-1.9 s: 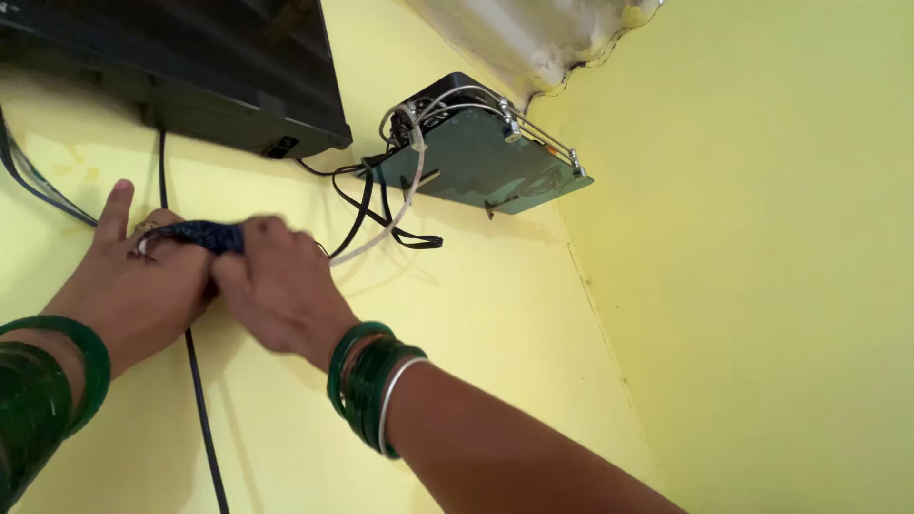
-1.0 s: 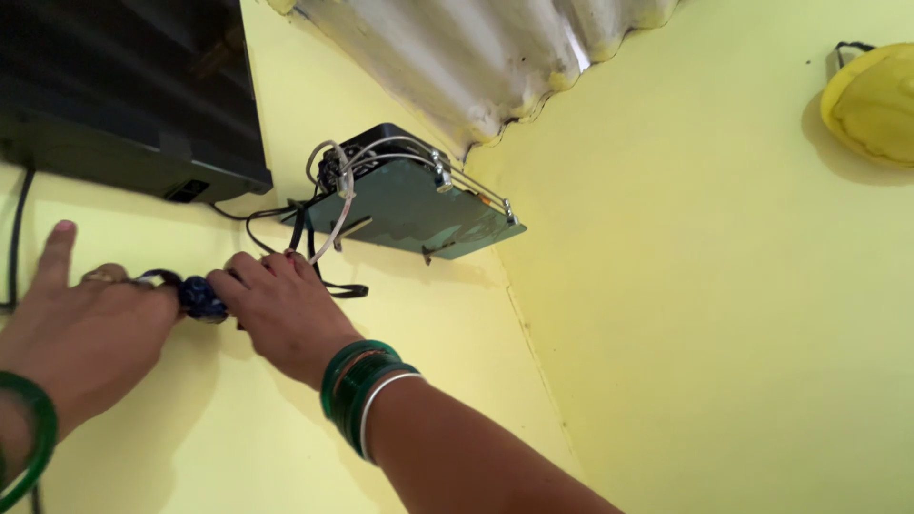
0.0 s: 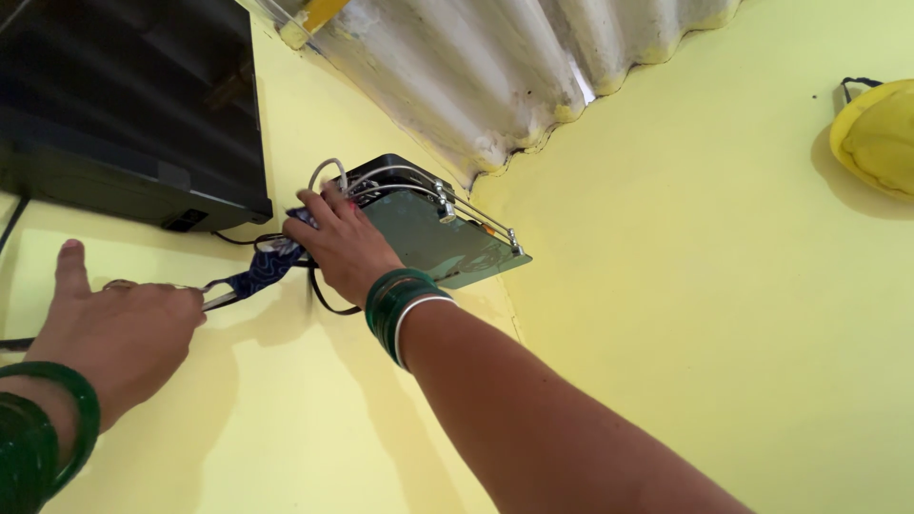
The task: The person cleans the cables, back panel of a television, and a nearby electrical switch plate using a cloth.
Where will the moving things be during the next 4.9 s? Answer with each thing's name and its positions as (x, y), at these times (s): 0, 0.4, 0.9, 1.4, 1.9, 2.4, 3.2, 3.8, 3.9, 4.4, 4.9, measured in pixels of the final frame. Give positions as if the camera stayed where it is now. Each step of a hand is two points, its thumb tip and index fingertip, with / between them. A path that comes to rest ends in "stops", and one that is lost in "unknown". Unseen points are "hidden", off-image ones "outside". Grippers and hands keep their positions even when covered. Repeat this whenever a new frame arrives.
dark blue patterned cloth: (266, 267) (263, 272) (218, 336) (132, 371) (94, 355) (20, 344) (59, 223) (15, 194) outside (54, 397) (37, 372)
black power cord with plug: (11, 226) (11, 226) (11, 226) (11, 226) (11, 226) outside outside outside outside outside outside
pair of black and grey TV cables: (214, 296) (210, 306) (138, 326) (170, 320) (170, 320) (170, 320) (57, 352) (196, 351) (207, 349) (142, 315) (142, 315)
left hand: (146, 322)/(169, 327) (178, 320)/(170, 326) (98, 383)/(102, 281) (27, 397)/(22, 262) (39, 439)/outside (97, 397)/(82, 412) (14, 310)/outside (68, 311)/outside (66, 322)/outside (18, 399)/(7, 343) (7, 390)/outside
right hand: (331, 249)/(289, 223) (298, 250)/(274, 228) (185, 346)/(215, 300) (65, 356)/(84, 342) (42, 343)/(40, 340) (59, 361)/(97, 374) (103, 196)/(111, 193) (50, 222)/(107, 199) (51, 233)/(89, 210) (31, 378)/(102, 331) (49, 336)/(73, 344)

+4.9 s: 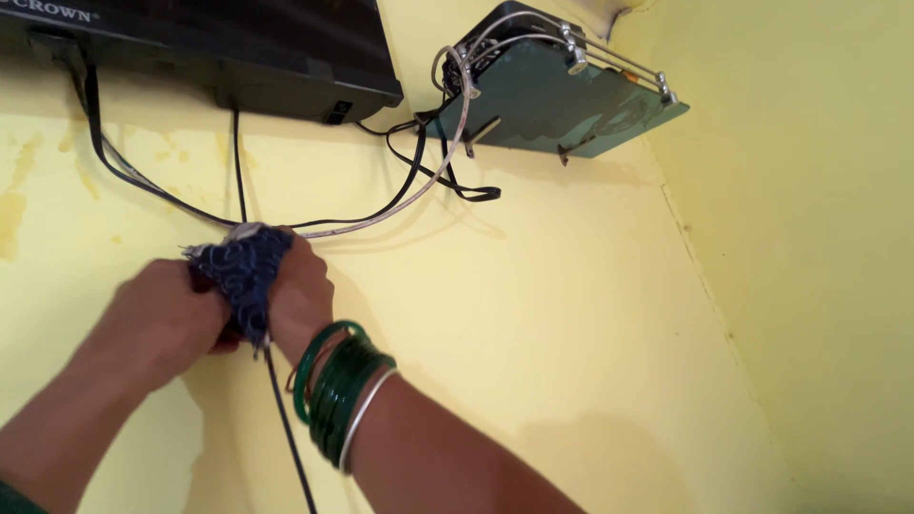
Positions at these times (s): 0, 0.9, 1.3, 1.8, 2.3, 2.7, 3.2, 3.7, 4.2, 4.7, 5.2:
dark blue patterned cloth: (243, 278) (309, 354) (333, 430) outside outside outside outside outside outside outside outside
black power cord with plug: (278, 400) (353, 277) (390, 332) (344, 357) (236, 418) (205, 459) (342, 415) (629, 373) (618, 329) (658, 309) (712, 342)
left hand: (228, 292)/(228, 321) (318, 280)/(303, 286) (348, 339)/(329, 352) (346, 382)/(339, 390) (326, 413)/(335, 425) (302, 432)/(328, 453) (343, 450)/(394, 474) (379, 384)/(440, 400) (410, 404)/(448, 416) (390, 392)/(446, 396) (364, 390)/(423, 392)
right hand: (243, 248)/(260, 256) (282, 348)/(310, 331) (311, 413)/(329, 388) (353, 464)/(339, 479) outside outside outside outside/(429, 502) (487, 512)/(470, 502) outside/(480, 488) outside/(496, 491)

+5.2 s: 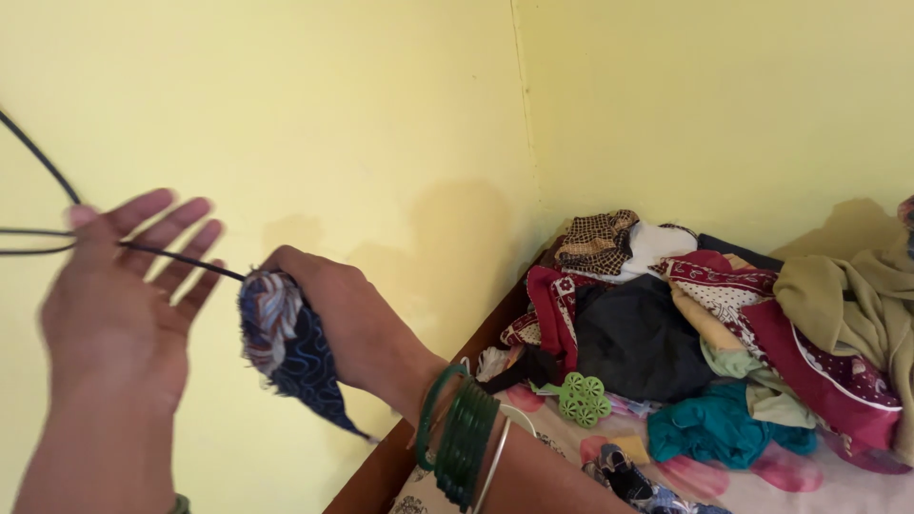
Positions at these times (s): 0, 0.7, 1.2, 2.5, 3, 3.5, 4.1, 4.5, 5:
dark blue patterned cloth: (290, 343) (285, 353) (283, 327) (337, 268) (265, 345) (302, 298) (306, 327) (301, 462) (322, 510)
black power cord with plug: (121, 244) (91, 293) (83, 318) (60, 356) (71, 361) (94, 365) (134, 393) outside (298, 365)
left hand: (73, 215)/(169, 206) (222, 281)/(275, 279) (229, 279)/(283, 261) (107, 267)/(172, 219) (199, 254)/(209, 224) (236, 267)/(245, 243) (270, 290)/(294, 293) (306, 382)/(333, 397) (314, 415)/(341, 455)
right hand: (266, 317)/(263, 290) (275, 311)/(260, 282) (298, 309)/(263, 276) (350, 262)/(332, 234) (281, 330)/(240, 292) (314, 280)/(308, 254) (328, 317)/(301, 277) (313, 413)/(281, 379) (320, 436)/(295, 414)

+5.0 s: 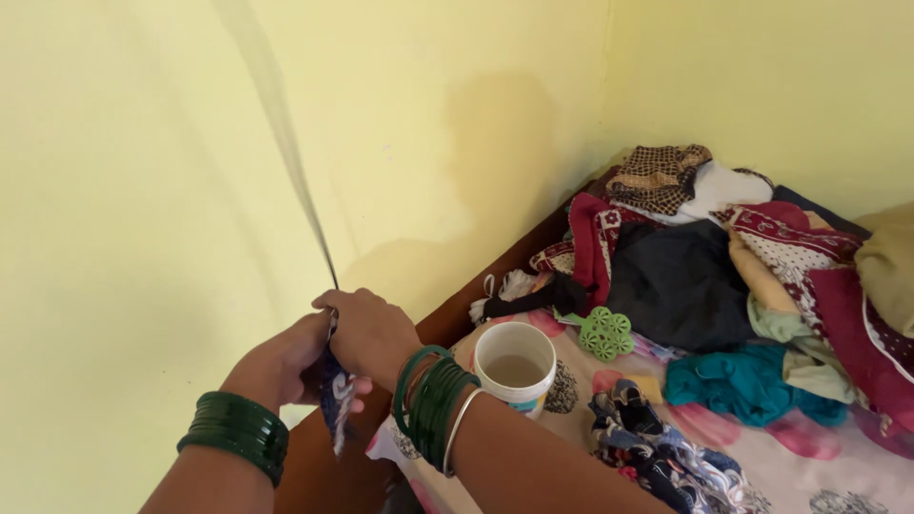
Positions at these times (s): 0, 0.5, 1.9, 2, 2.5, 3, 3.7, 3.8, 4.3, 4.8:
dark blue patterned cloth: (334, 393) (243, 356) outside outside outside outside outside outside outside outside
black power cord with plug: (323, 246) (157, 114) stops
left hand: (337, 309)/(358, 350) (232, 260)/(261, 268) outside outside outside outside outside outside outside outside
right hand: (339, 328)/(319, 303) (239, 295)/(203, 256) outside outside outside outside outside outside outside outside

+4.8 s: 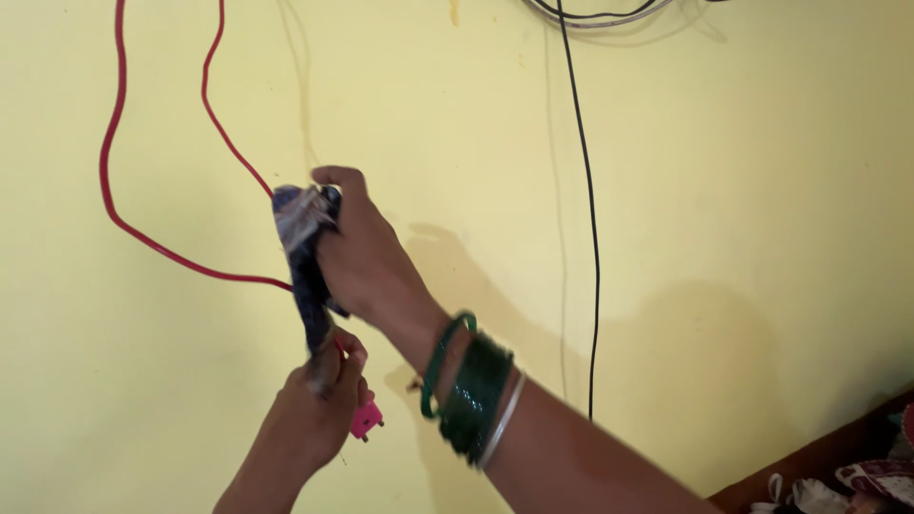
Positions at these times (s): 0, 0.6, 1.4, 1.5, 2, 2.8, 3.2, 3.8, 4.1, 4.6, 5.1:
dark blue patterned cloth: (306, 250) (248, 291) (228, 227) (93, 223) (106, 234) (10, 81) (25, 135) (198, 125) (122, 9) outside (84, 1)
red wire with pink plug: (264, 271) (213, 238) (129, 276) (63, 110) (113, 139) (100, 207) (86, 56) (101, 87) (167, 159) (108, 24) outside
left hand: (357, 360)/(352, 362) (286, 356)/(292, 341) (12, 214)/(108, 191) (55, 207)/(97, 171) (60, 182)/(137, 147) (38, 110)/(92, 80) outside/(95, 68) (117, 21)/(132, 37) (117, 21)/(173, 30) (102, 11)/(144, 8) outside
right hand: (324, 232)/(323, 179) (275, 294)/(231, 233) (238, 251)/(195, 169) (152, 240)/(56, 134) (124, 261)/(60, 164) (37, 58)/outside (63, 170)/(14, 107) (229, 140)/(222, 79) (134, 40)/outside outside (101, 13)/outside

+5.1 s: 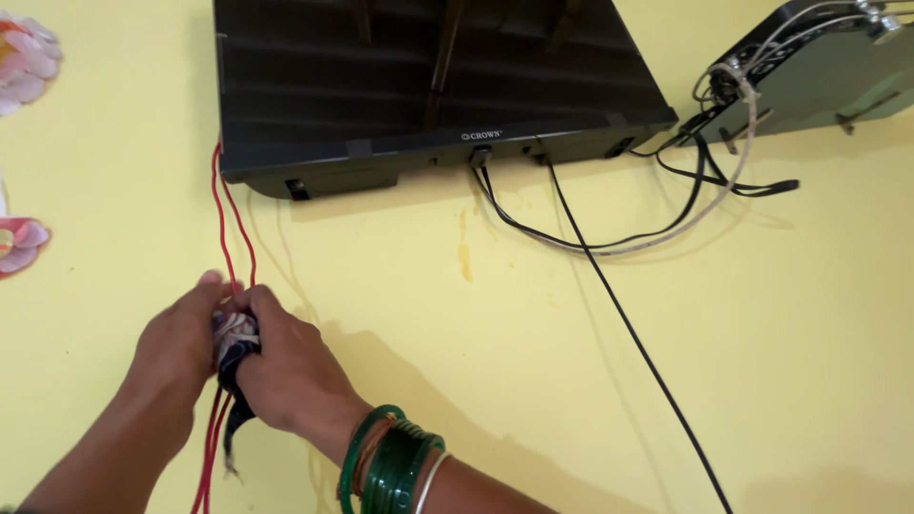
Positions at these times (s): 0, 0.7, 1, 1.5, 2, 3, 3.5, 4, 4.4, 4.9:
dark blue patterned cloth: (236, 350) (195, 249) (184, 202) (224, 275) (105, 229) (114, 227) (161, 291) (205, 318) (225, 382) (352, 347)
red wire with pink plug: (236, 286) (200, 328) (198, 308) (178, 297) (163, 318) (171, 288) (175, 350) (204, 388) (227, 301) (227, 301)
left hand: (212, 281)/(241, 298) (219, 270)/(235, 272) (214, 269)/(239, 265) (200, 263)/(215, 275) (125, 219)/(156, 203) (165, 232)/(182, 229) (181, 302)/(223, 302) (145, 241)/(265, 276) (188, 233)/(241, 262) (319, 256)/(328, 241)
right hand: (245, 355)/(237, 309) (208, 256)/(214, 217) (202, 206)/(204, 179) (247, 281)/(232, 238) (133, 224)/(60, 174) (134, 214)/(91, 189) (196, 297)/(154, 253) (231, 348)/(217, 283) (263, 412)/(222, 338) (375, 359)/(333, 286)

